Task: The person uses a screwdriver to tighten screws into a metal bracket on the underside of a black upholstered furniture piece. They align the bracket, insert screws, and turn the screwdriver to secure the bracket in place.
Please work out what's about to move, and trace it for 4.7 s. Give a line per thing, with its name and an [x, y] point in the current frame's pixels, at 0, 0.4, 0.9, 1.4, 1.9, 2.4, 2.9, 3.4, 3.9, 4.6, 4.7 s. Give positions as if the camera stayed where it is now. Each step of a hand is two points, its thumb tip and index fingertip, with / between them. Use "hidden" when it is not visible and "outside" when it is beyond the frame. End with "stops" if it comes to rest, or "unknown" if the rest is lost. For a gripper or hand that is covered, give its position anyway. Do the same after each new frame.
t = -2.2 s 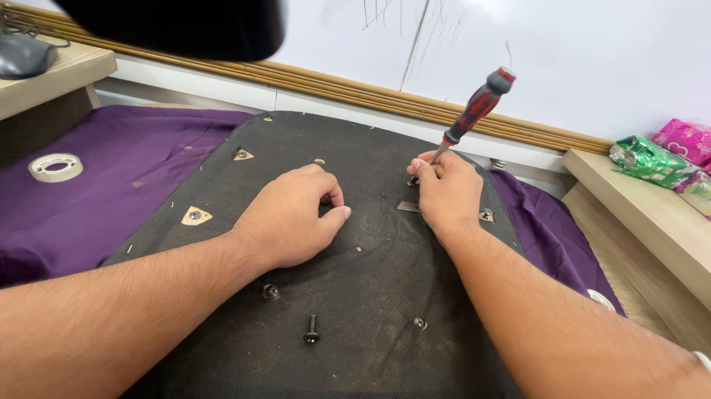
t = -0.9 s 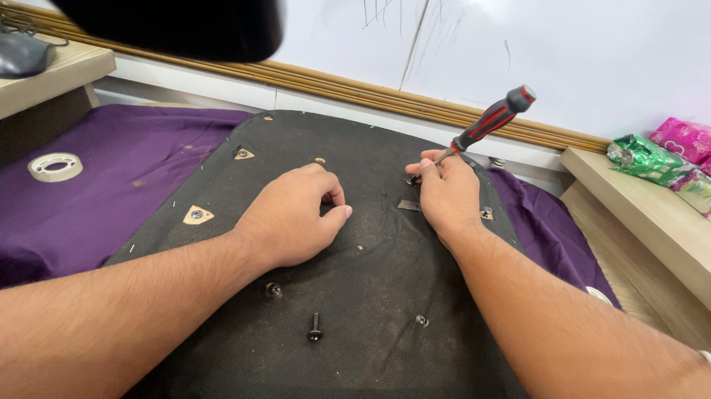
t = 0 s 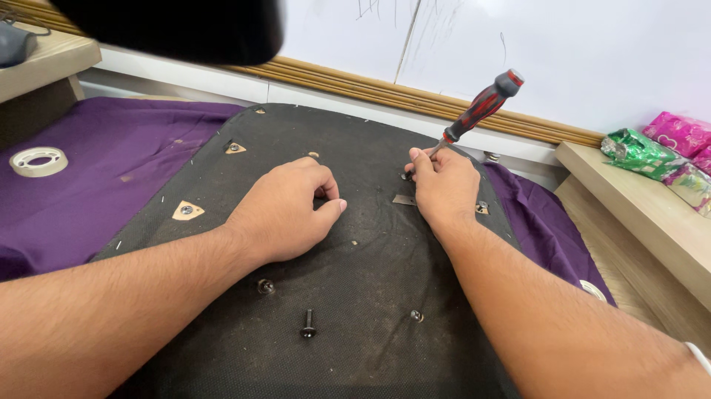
red and black screwdriver: [470, 119] [471, 117] [465, 117] [460, 114] [470, 123] [464, 120] [456, 118] [457, 115] [458, 112] stops

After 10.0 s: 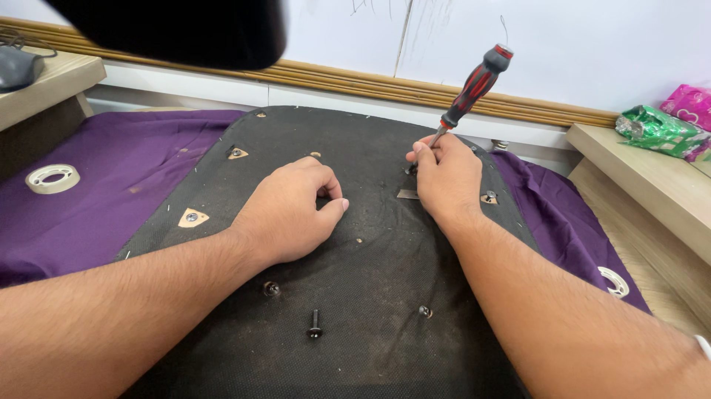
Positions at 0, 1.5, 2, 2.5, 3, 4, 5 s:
red and black screwdriver: [461, 104] [348, 161] [343, 169] [344, 169] [375, 139] [378, 142] [506, 122]
left hand: [342, 203]/[329, 205] [341, 204]/[333, 172] [340, 206]/[333, 177] [337, 204]/[328, 185] [339, 205]/[331, 193] [376, 237]/[365, 184] [374, 238]/[359, 185]
right hand: [420, 146]/[420, 148] [379, 165]/[390, 174] [406, 169]/[417, 163] [402, 158]/[408, 157] [400, 154]/[400, 159] [404, 158]/[400, 151] [463, 143]/[460, 143]

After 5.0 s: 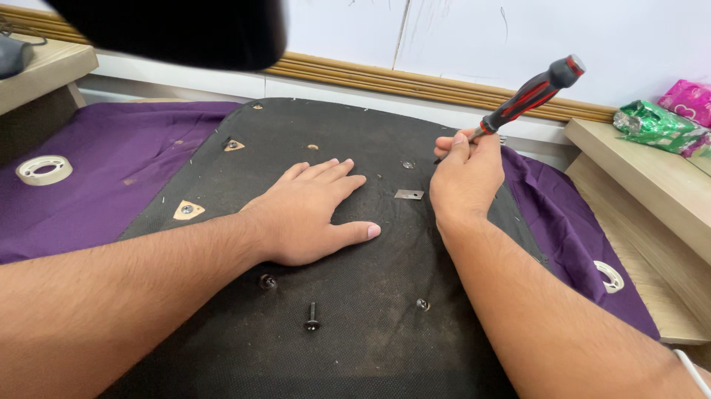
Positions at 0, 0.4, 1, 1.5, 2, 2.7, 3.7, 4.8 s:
red and black screwdriver: [505, 113] [555, 107] [564, 116] [554, 109] [531, 105] [527, 105] [524, 104] [533, 107]
left hand: [372, 230]/[356, 177] [370, 227]/[356, 177] [370, 227]/[356, 177] [371, 228]/[358, 177] [370, 227]/[357, 178] [369, 227]/[360, 177] [334, 189]/[322, 161] [333, 190]/[321, 164]
right hand: [462, 135]/[459, 135] [511, 144]/[504, 148] [519, 146]/[509, 150] [511, 147]/[502, 148] [498, 148]/[499, 154] [494, 151]/[493, 156] [492, 156]/[493, 157] [492, 160]/[497, 162]

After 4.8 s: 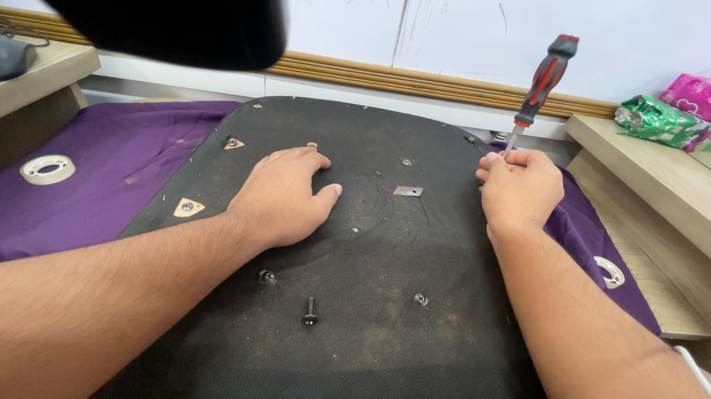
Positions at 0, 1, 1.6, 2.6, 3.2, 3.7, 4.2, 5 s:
red and black screwdriver: [533, 101] [518, 97] [471, 121] [476, 114] [564, 119] [487, 107] [403, 152] [378, 174]
left hand: [332, 189]/[320, 162] [341, 206]/[330, 165] stops
right hand: [493, 156]/[498, 158] [488, 152]/[487, 154] [485, 154]/[486, 154] [490, 148]/[481, 156] [505, 153]/[508, 147] [480, 142]/[481, 151] [420, 174]/[427, 173] [484, 180]/[487, 177]

